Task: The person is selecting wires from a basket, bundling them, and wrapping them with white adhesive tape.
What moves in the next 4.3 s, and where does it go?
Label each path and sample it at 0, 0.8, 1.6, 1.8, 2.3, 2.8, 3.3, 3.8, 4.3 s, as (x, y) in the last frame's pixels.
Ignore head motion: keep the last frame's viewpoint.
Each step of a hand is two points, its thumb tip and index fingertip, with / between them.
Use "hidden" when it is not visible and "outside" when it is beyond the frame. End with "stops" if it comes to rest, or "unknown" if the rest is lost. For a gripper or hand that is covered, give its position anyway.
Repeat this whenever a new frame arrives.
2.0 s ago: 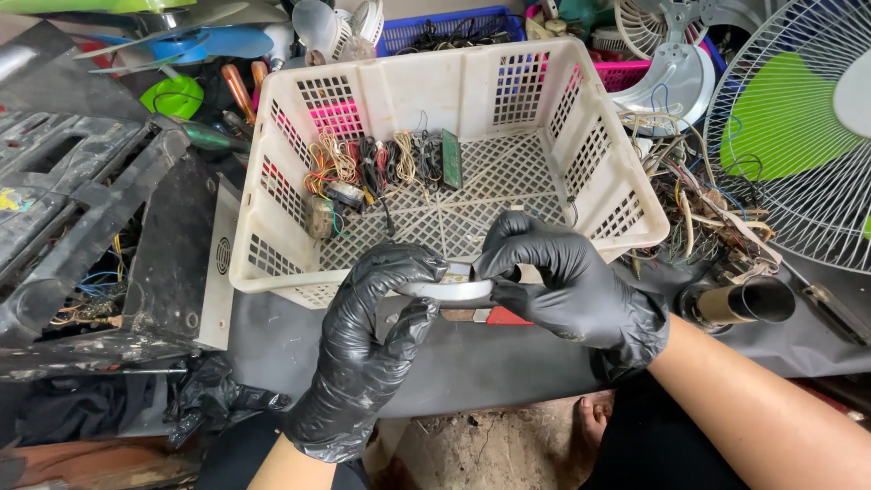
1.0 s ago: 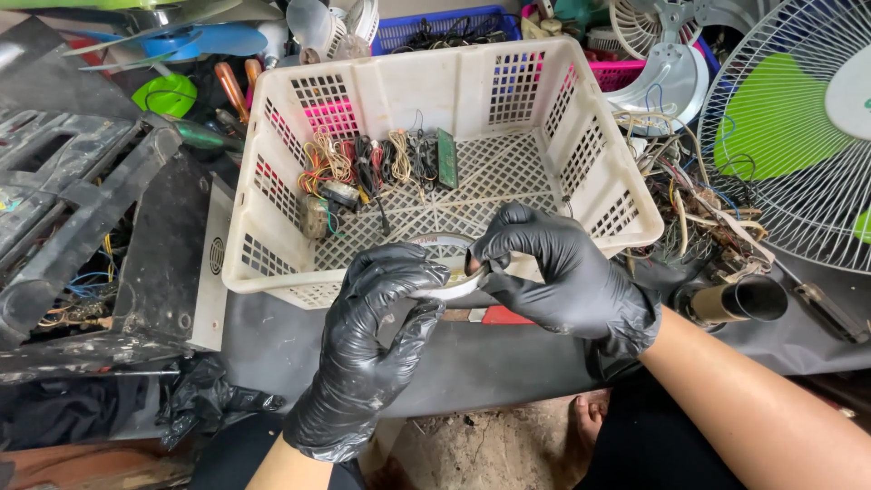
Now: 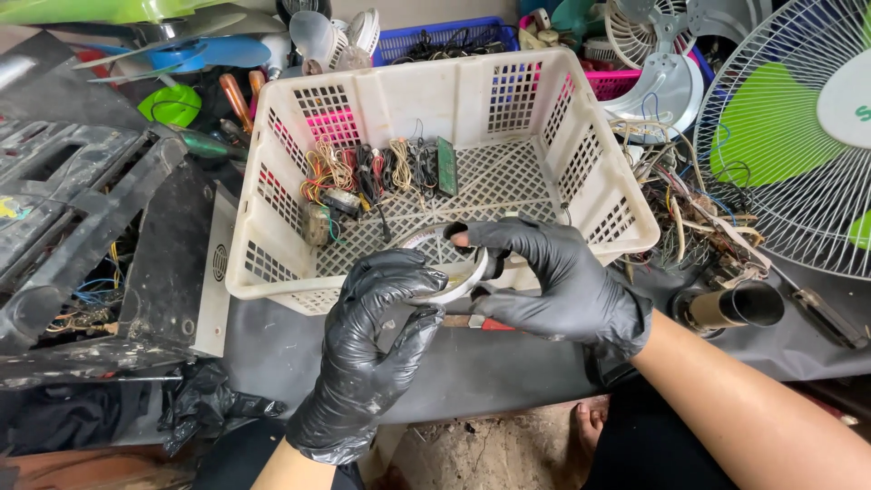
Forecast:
white adhesive tape roll: (441, 263) (446, 270) (441, 272) (433, 268) (431, 297) (410, 309) (431, 275) (473, 217) (453, 232)
left hand: (444, 303)/(437, 283) (452, 302)/(447, 288) (400, 300)/(406, 270) (386, 285)/(385, 249) (409, 279)/(391, 266) (374, 272)/(367, 262) (444, 332)/(382, 241) (431, 305)/(434, 300) (444, 300)/(439, 287)
right hand: (466, 298)/(464, 243) (464, 290)/(476, 266) (486, 264)/(464, 245) (489, 276)/(471, 257) (466, 299)/(470, 301) (439, 367)/(411, 351) (454, 326)/(438, 323) (469, 271)/(476, 267) (457, 279)/(458, 264)

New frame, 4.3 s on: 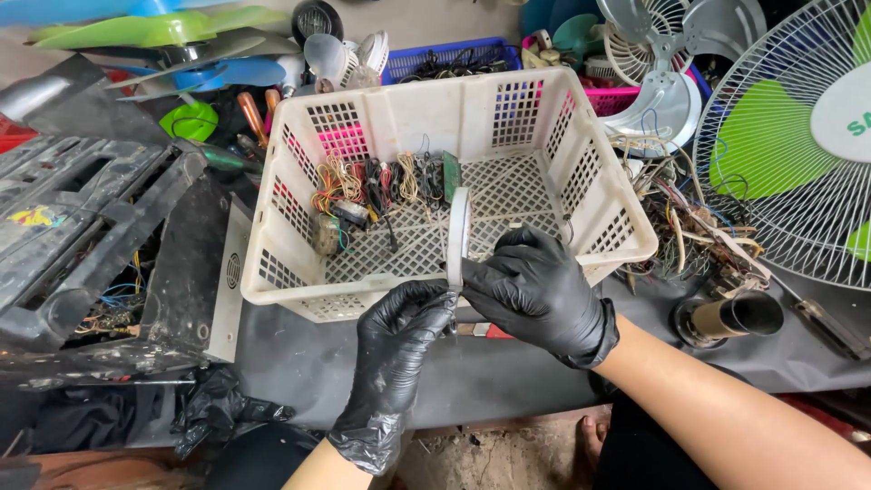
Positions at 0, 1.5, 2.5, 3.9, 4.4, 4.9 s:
white adhesive tape roll: (459, 240) (488, 250) (467, 237) stops
left hand: (451, 305)/(445, 293) (468, 303)/(471, 294) (468, 306)/(471, 304) (480, 287)/(481, 309) (502, 305)/(498, 318) (480, 285)/(487, 306)
right hand: (463, 284)/(464, 269) (468, 243)/(462, 195) (468, 237)/(469, 241) (459, 217)/(449, 216) stops

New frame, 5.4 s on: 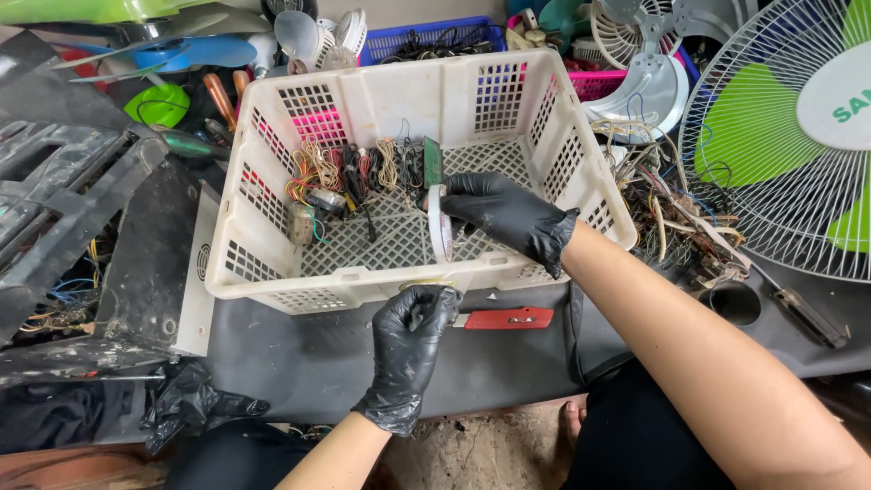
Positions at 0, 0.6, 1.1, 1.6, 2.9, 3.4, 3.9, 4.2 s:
left hand: (459, 295)/(459, 300) (459, 324)/(456, 304) (474, 355)/(471, 338) (494, 369)/(492, 350) (505, 340)/(511, 318) (501, 330)/(504, 310) (496, 326)/(500, 314) (496, 325)/(501, 315)
right hand: (436, 203)/(425, 208) (439, 199)/(424, 211) (441, 200)/(432, 210) (447, 205)/(434, 221) (723, 130)/(701, 129) (712, 165)/(688, 163) (702, 160)/(677, 166) (733, 128)/(717, 127)

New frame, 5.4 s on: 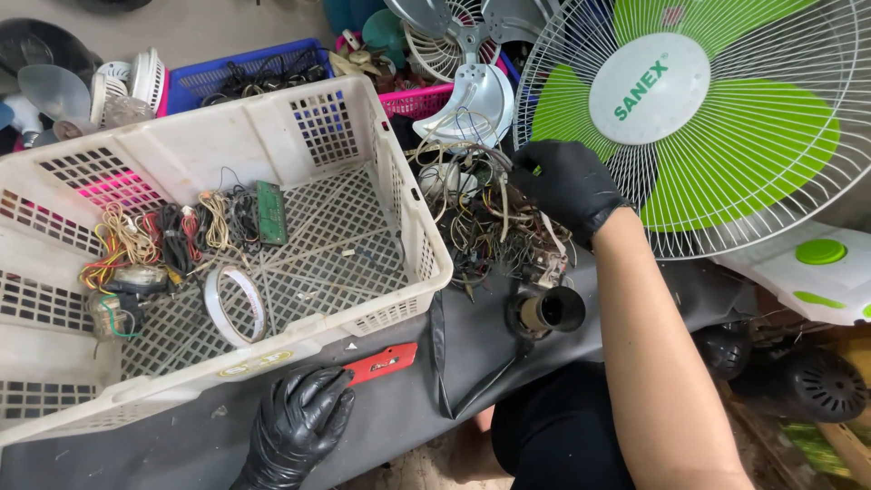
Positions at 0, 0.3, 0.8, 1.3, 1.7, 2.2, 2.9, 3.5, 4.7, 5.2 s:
grey-white cable: hidden hidden (467, 185) (485, 98) (530, 63) (504, 95) (366, 84) (320, 208) (416, 339) (392, 338)
left hand: (346, 387)/(348, 371) (345, 388)/(347, 375) (346, 388)/(349, 375) (346, 389)/(348, 378) (346, 389)/(348, 378) (353, 402)/(355, 389) (168, 401)/(169, 370) (345, 402)/(307, 309) (316, 359)/(334, 366) (270, 338)/(295, 336)
right hand: (516, 173)/(511, 168) (508, 175)/(502, 158) (466, 191)/(452, 183) (556, 85)/(552, 76) (619, 52)/(623, 37) outside (444, 42)/(439, 33) (380, 166)/(371, 162) (402, 178)/(375, 152) (342, 263)/(333, 248)

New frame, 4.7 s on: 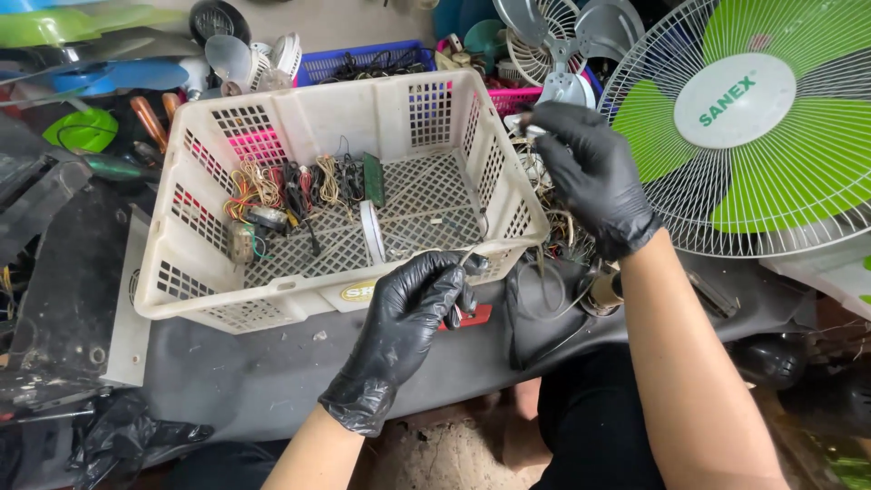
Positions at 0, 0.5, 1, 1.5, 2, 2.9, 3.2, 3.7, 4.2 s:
grey-white cable: (538, 265) (515, 264) (470, 270) (461, 283) (457, 280) (453, 292) (453, 295) (449, 287) (447, 283)
left hand: (459, 267)/(472, 276) (424, 248)/(441, 250) (446, 264)/(453, 257) (436, 258)/(446, 259) (440, 263)/(447, 256) (437, 254)/(434, 244) (449, 265)/(446, 267) (436, 267)/(442, 255) (443, 260)/(449, 280)
right hand: (540, 138)/(520, 117) (479, 202)/(469, 192) (450, 214)/(427, 214) (425, 248)/(409, 241) (417, 228)/(400, 228) (420, 255)/(395, 237) (418, 272)/(406, 251) (425, 229)/(430, 245) (427, 219)/(437, 246)

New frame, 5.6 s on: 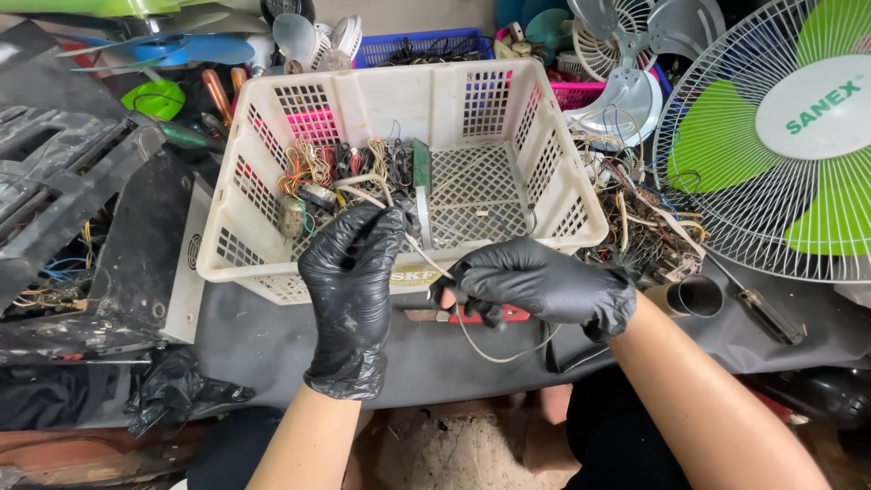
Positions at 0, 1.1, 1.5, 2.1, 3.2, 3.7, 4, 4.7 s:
grey-white cable: (429, 261) (499, 258) (489, 269) (489, 286) (493, 314) (495, 256) (470, 253) (447, 250)
left hand: (400, 220)/(395, 216) (450, 261)/(453, 253) (460, 271)/(468, 257) (470, 294)/(471, 244) (445, 296)/(458, 309) (447, 254)/(454, 252) (455, 242)/(470, 247) (458, 251)/(452, 230)
right hand: (455, 294)/(455, 302) (486, 227)/(479, 224) (505, 236)/(492, 221) (495, 258)/(478, 237) (483, 299)/(472, 290) (520, 196)/(508, 217) (478, 233)/(485, 264) (448, 254)/(448, 277)

